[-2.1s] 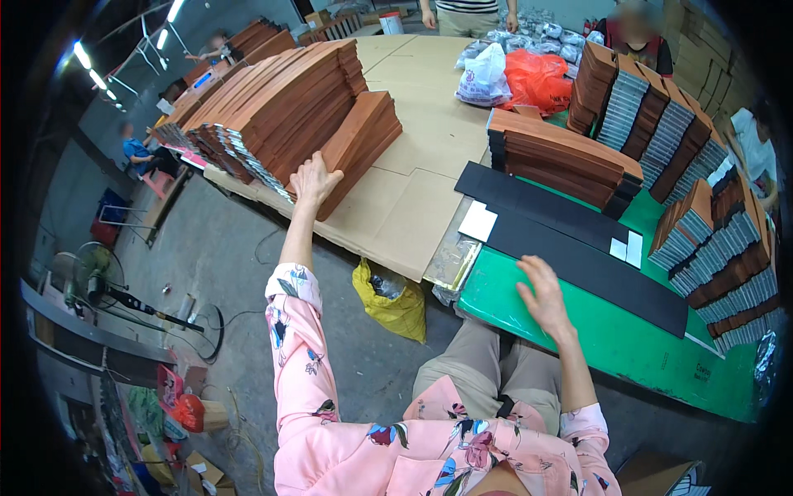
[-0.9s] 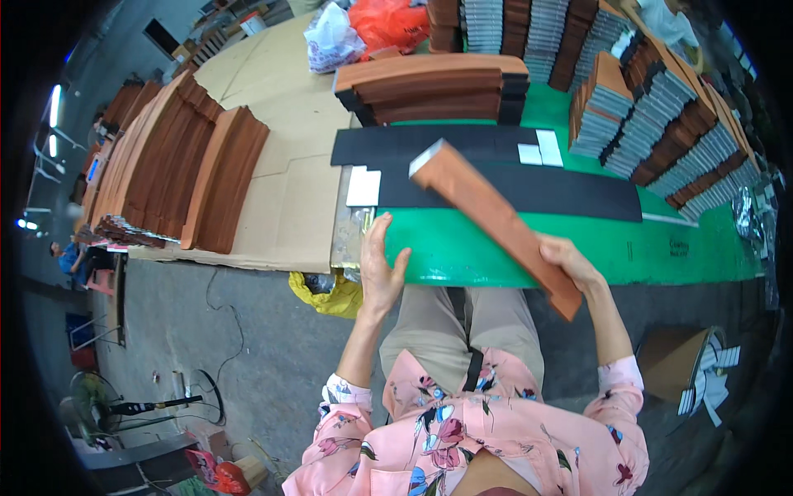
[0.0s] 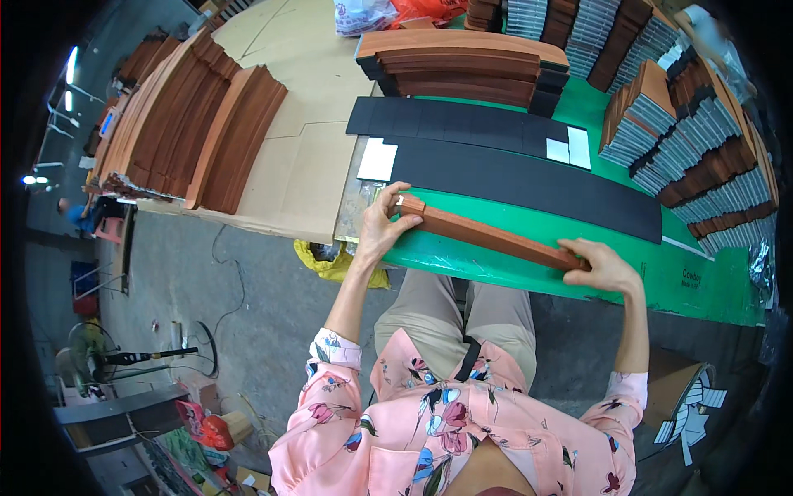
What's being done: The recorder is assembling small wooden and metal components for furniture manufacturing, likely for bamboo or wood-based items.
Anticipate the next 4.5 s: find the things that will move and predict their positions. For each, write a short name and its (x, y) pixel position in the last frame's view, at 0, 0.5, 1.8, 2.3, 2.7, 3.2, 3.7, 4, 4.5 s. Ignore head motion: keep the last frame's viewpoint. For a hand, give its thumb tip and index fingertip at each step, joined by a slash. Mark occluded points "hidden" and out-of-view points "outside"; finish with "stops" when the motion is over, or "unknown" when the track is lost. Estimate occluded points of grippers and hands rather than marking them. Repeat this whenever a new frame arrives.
curved brown wooden slat: (493, 238) (510, 236) (520, 235) (515, 233) (514, 233) (512, 238) (523, 230) (520, 223) (526, 219)
left hand: (418, 217)/(412, 194) (428, 233)/(421, 214) (411, 228)/(404, 207) (408, 226)/(400, 206) (412, 227)/(401, 204) (423, 232)/(410, 207) (439, 225)/(426, 197) (415, 237)/(401, 200) (360, 241)/(345, 217)
right hand: (570, 276)/(562, 247) (596, 252)/(601, 235) (613, 247)/(602, 242) (613, 248)/(601, 242) (612, 244)/(601, 238) (620, 252)/(608, 246) (626, 251)/(618, 241) (623, 244)/(617, 236) (623, 241)/(618, 235)

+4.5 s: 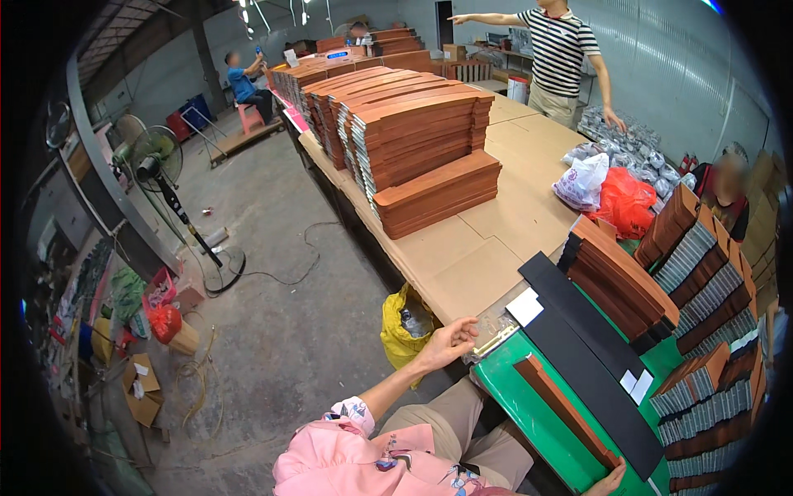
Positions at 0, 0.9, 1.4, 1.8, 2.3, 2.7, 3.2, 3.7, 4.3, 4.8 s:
left hand: (473, 346)/(477, 322) (499, 369)/(505, 350) (498, 372)/(504, 351) (498, 371)/(505, 350) (499, 369)/(506, 349) (497, 368)/(505, 348) (496, 369)/(502, 350) (488, 362)/(496, 340) (493, 371)/(503, 351) (491, 369)/(500, 353)

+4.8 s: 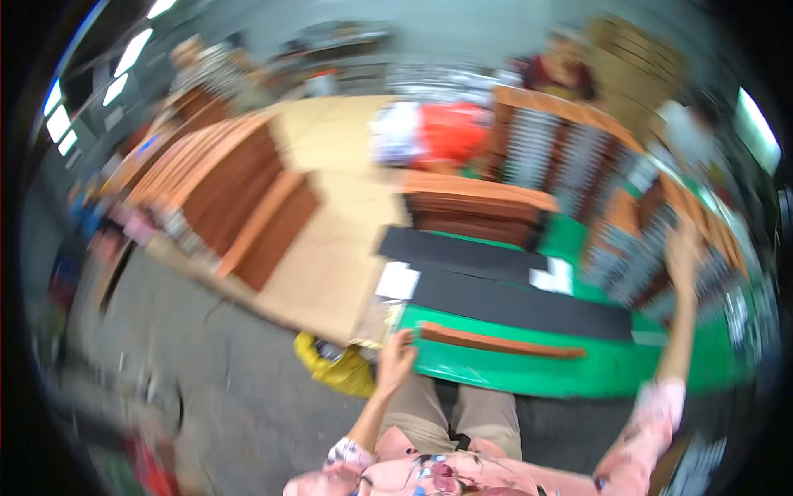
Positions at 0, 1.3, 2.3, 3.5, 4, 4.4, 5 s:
small black adhesive pad: hidden hidden hidden (426, 271) (427, 268) (432, 255) (571, 327)
left hand: (411, 350)/(409, 332) (407, 349)/(404, 334) (414, 330)/(417, 310) (426, 311)/(427, 299) unknown
right hand: (671, 231)/(682, 217) (646, 265)/(647, 252) (462, 292)/(460, 282) (432, 268)/(432, 270) (431, 269)/(433, 268) (436, 249)/(435, 257) (576, 327)/(570, 326)

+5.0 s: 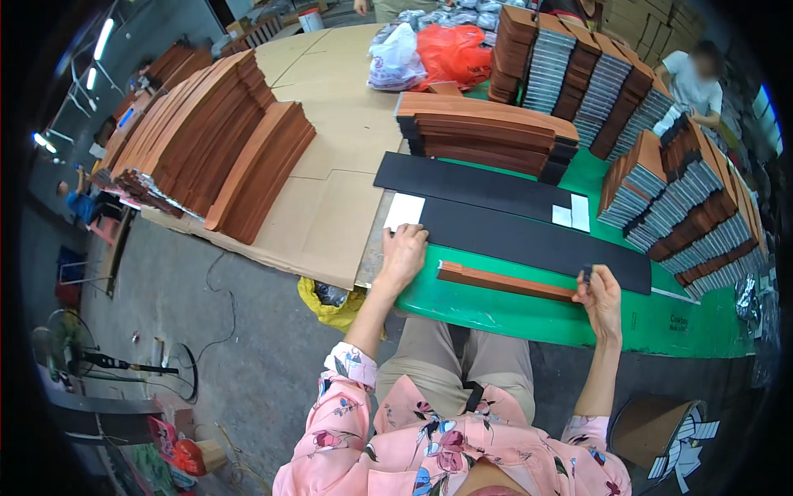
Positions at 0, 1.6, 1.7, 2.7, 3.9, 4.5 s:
small black adhesive pad: (587, 273) (642, 306) stops
left hand: (422, 245)/(425, 232) (427, 268)/(429, 260) stops
right hand: (593, 273)/(586, 271) (642, 312)/(640, 303) stops

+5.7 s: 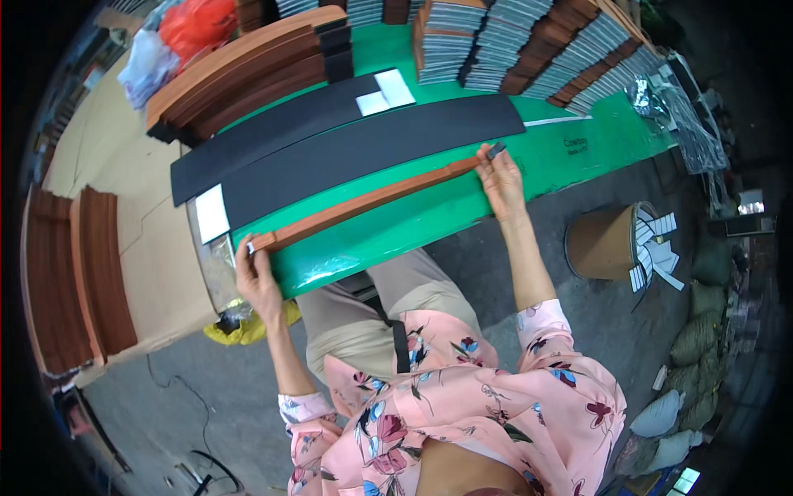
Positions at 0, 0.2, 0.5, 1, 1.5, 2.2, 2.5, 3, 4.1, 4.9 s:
curved brown wooden slat: (368, 201) (376, 200) (373, 201) (369, 202) (392, 197) (395, 197) (393, 192) (397, 196) (406, 193) (408, 195)
small black adhesive pad: (496, 150) (504, 154) (515, 148) (461, 143) (297, 229) (295, 235) (289, 232) (290, 237) (308, 230) (308, 232)
left hand: (261, 250)/(251, 234) (262, 247)/(250, 230) (263, 245)/(251, 229) (286, 239)/(273, 223) (306, 234)/(294, 222) (311, 237)/(299, 225) (308, 234)/(295, 222) (309, 238)/(296, 224) (299, 227)/(306, 224) (293, 233)/(300, 219)
right hand: (499, 158)/(493, 150) (506, 161)/(500, 152) (515, 154)/(508, 146) (467, 155)/(456, 136) (313, 233)/(308, 218) (312, 235)/(306, 223) (308, 232)/(302, 219) (312, 236)/(303, 221) (313, 236)/(313, 222) (315, 234)/(312, 221)

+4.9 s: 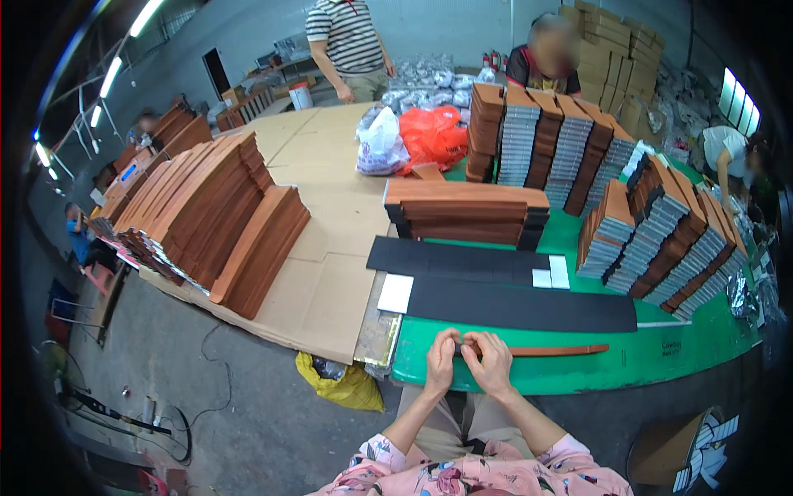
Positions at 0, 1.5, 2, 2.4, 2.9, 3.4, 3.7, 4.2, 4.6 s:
curved brown wooden slat: (533, 352) (514, 360) (514, 360) (514, 360) (514, 360) (514, 360) (514, 360) (514, 360) (503, 353)
small black adhesive pad: (463, 345) (456, 341) (456, 341) (456, 341) (456, 341) (456, 341) (456, 341) (456, 341) (427, 340)
small black adhesive pad: hidden hidden (538, 257) (538, 257) (536, 257) (547, 259) (545, 323) (577, 393) (609, 344)
left hand: (449, 340)/(456, 335) (392, 306)/(391, 295) (474, 295)/(483, 283) (502, 298)/(510, 290) (499, 297)/(509, 289) (497, 289)/(506, 281) (527, 337)/(531, 323) (532, 417)/(557, 398) (555, 361)/(565, 349)
right hand: (465, 349)/(468, 339) (417, 292)/(412, 284) (546, 278)/(546, 267) (542, 273)/(541, 267) (542, 270)/(539, 263) (547, 263)/(542, 267) (539, 336)/(531, 333) (573, 404)/(569, 393) (599, 355)/(597, 346)

